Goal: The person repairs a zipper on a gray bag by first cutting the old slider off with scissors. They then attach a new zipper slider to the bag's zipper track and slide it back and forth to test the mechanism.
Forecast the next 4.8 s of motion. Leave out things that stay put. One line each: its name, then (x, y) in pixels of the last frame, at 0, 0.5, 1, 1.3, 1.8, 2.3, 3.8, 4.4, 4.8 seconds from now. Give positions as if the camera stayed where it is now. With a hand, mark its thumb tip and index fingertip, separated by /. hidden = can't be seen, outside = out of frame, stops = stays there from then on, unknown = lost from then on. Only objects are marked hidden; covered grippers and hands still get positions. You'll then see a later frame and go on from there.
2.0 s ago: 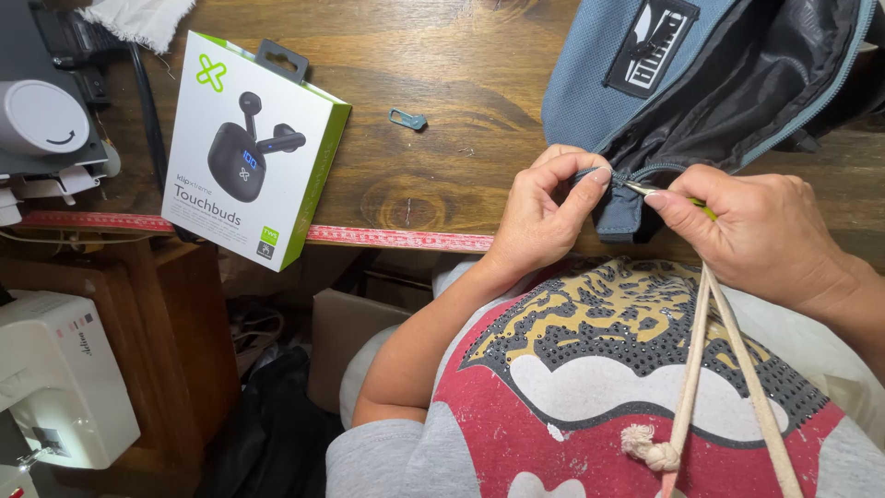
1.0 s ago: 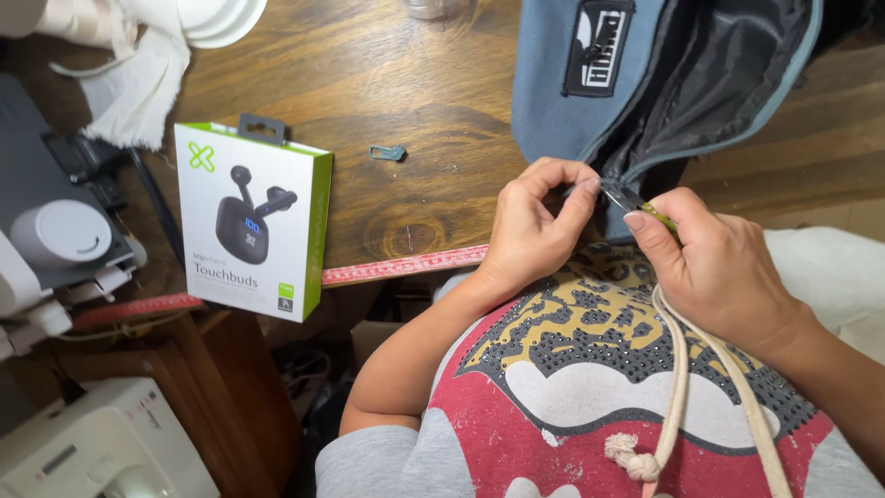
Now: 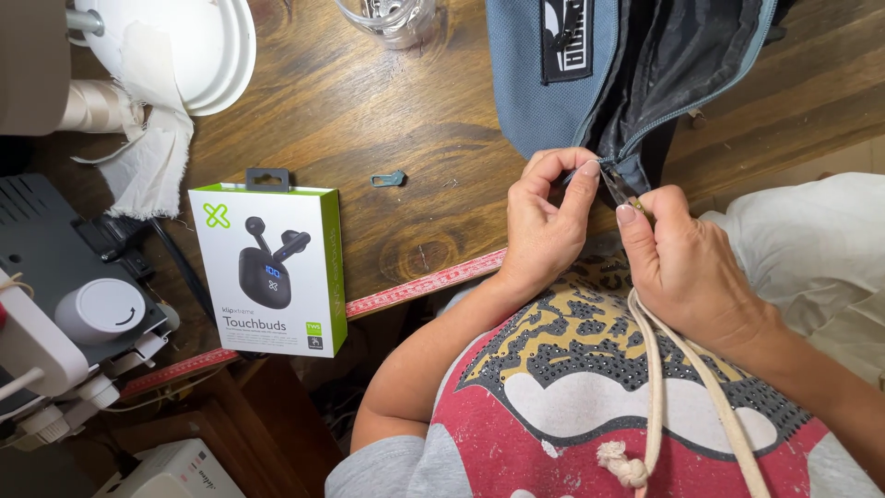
gray-blue waist bag: (629, 76) (628, 70) (624, 65) (619, 66) (619, 64) (621, 65) (630, 54) (628, 70) (619, 87)
green-handled thread snips: (632, 205) (633, 193) (620, 179) (621, 180) (619, 183) (624, 180) (641, 260) stops
large steel scissors: hidden hidden hidden hidden hidden hidden hidden (832, 253) (635, 220)
left hand: (590, 165)/(596, 167) (595, 164)/(600, 169) (590, 167)/(595, 153) (588, 165)/(594, 153) (587, 167)/(592, 151) (595, 171)/(600, 155) (597, 159)/(603, 153) (602, 162)/(609, 155) (602, 161)/(609, 163)
right hand: (627, 217)/(641, 213) (618, 204)/(641, 199) (612, 189)/(625, 192) (610, 188)/(623, 193) (607, 186)/(618, 195) (608, 181)/(626, 190) unknown

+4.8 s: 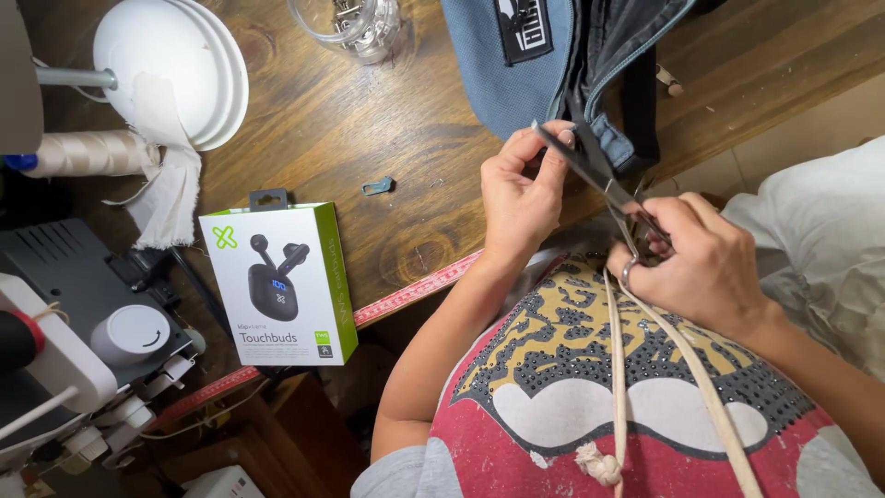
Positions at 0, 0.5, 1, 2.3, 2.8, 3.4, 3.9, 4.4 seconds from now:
gray-blue waist bag: (570, 62) (572, 67) (570, 62) (569, 58) (573, 46) (576, 37) (591, 23) (591, 19)
large steel scissors: (613, 191) (618, 183) (618, 176) (601, 154) (826, 92) (812, 54) (857, 28) outside
left hand: (567, 136)/(575, 137) (568, 142)/(577, 134) (568, 142)/(577, 133) (566, 142)/(573, 138) (568, 138)/(574, 133) (584, 148)/(573, 129) (596, 132)/(600, 115) (587, 130)/(587, 122)
right hand: (629, 240)/(634, 210) (622, 225)/(648, 204) (624, 223)/(659, 193) (643, 184)/(633, 174) (752, 104)/(799, 88) (849, 104)/(841, 65) outside (671, 105)/(698, 98)

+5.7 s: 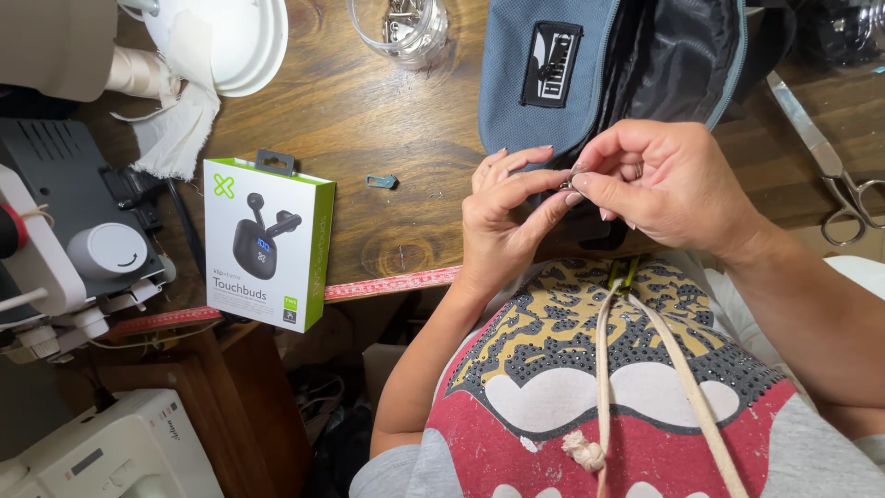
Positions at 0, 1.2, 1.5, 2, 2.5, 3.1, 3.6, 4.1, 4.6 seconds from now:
silver zipper slider: (570, 183) (594, 180) (590, 199) (600, 206) (598, 208) (565, 192) (568, 187) (577, 194) (586, 201)
left hand: (575, 197)/(569, 177) (592, 212)/(574, 176) (574, 204)/(577, 190) (592, 210)/(598, 192) (586, 214)/(591, 204) (567, 205)/(559, 176) (562, 192)/(569, 166) (572, 199)/(582, 178) (582, 203)/(581, 193)
right hand: (577, 179)/(579, 174) (596, 187)/(601, 167) (600, 202)/(609, 189) (608, 211)/(607, 196) (606, 219)/(608, 206) (607, 182)/(609, 166) (612, 184)/(611, 181) (595, 191)/(598, 188) (592, 192)/(600, 192)

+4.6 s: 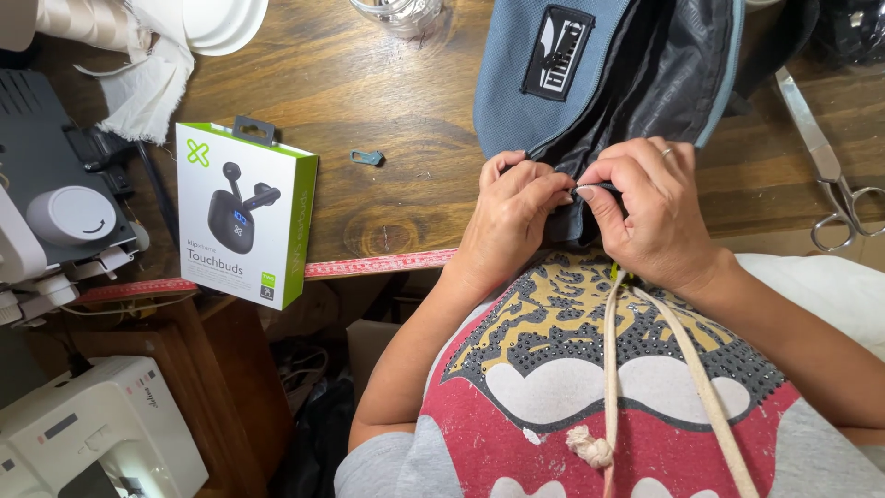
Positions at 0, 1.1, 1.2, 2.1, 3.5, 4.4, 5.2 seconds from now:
gray-blue waist bag: (611, 83) (605, 90) (604, 90) (607, 88) (599, 94) (594, 102) (590, 103)
left hand: (570, 193)/(569, 182) (554, 189)/(559, 184) (561, 194)/(559, 182) (566, 190)/(563, 182) (560, 194)/(571, 177) (550, 188)/(553, 193) (560, 196)/(551, 207)

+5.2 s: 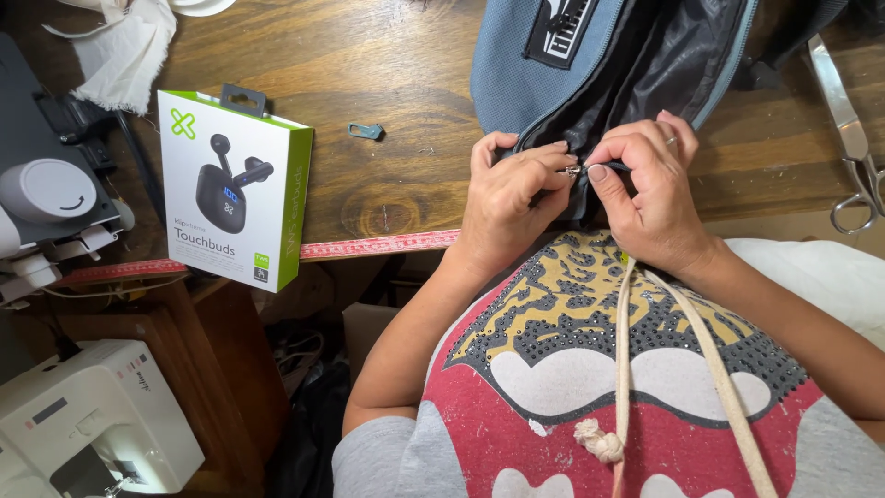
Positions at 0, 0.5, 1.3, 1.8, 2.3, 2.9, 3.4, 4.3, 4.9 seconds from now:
gray-blue waist bag: (611, 72) (612, 68) (612, 72) (616, 71) (620, 73) (614, 77) (621, 75) (610, 90) (610, 85)
silver zipper slider: (573, 169) (577, 170) (580, 169) (584, 169) (584, 171) (576, 168) (578, 173) (590, 182) (587, 180)
left hand: (573, 175)/(564, 187) (570, 171)/(581, 147) (579, 170)/(577, 164) (583, 171)/(581, 168) (574, 167)/(579, 164) (571, 166)/(570, 163) (580, 174)/(574, 170) (580, 189)/(583, 176) (582, 180)/(585, 175)
right hand: (590, 162)/(596, 164) (585, 166)/(593, 166) (588, 159)/(594, 161) (591, 164)/(597, 166) (594, 166)/(607, 160) (587, 158)/(591, 159) (578, 194)/(585, 164) (605, 186)/(605, 189) (597, 185)/(595, 192)

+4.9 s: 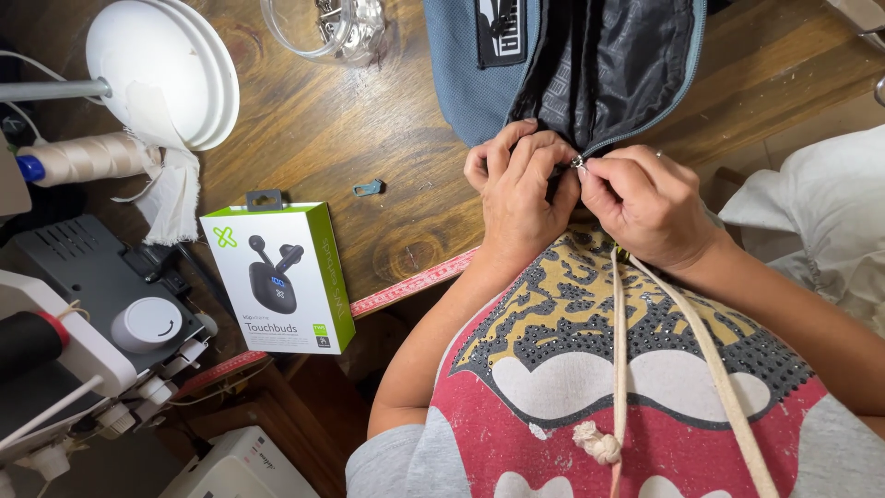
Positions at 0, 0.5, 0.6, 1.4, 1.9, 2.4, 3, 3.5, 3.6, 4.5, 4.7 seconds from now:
gray-blue waist bag: (564, 69) (564, 63) (564, 62) (563, 63) (569, 47) outside (715, 415) (472, 283) (464, 270) (436, 252) (433, 250)
silver zipper slider: (578, 163) (583, 164) (583, 164) (582, 167) (638, 137) (834, 117) outside (582, 197) (572, 173) (544, 148) (537, 149)
left hand: (574, 164)/(572, 160) (574, 165)/(572, 163) (573, 164)/(573, 161) (562, 173)/(567, 147) (607, 155)/(616, 147) (738, 187)/(802, 119) outside (558, 202)/(564, 192) (546, 179)/(553, 166) (514, 147)/(520, 148) (513, 143)/(519, 147)
right hand: (589, 165)/(590, 171) (594, 172)/(583, 170) (594, 177)/(587, 172) (581, 177)/(583, 178) (647, 143)/(652, 141) (817, 153)/(863, 121) outside (579, 206)/(596, 201) (575, 182)/(584, 177) (548, 144)/(542, 135) (545, 139)/(539, 133)

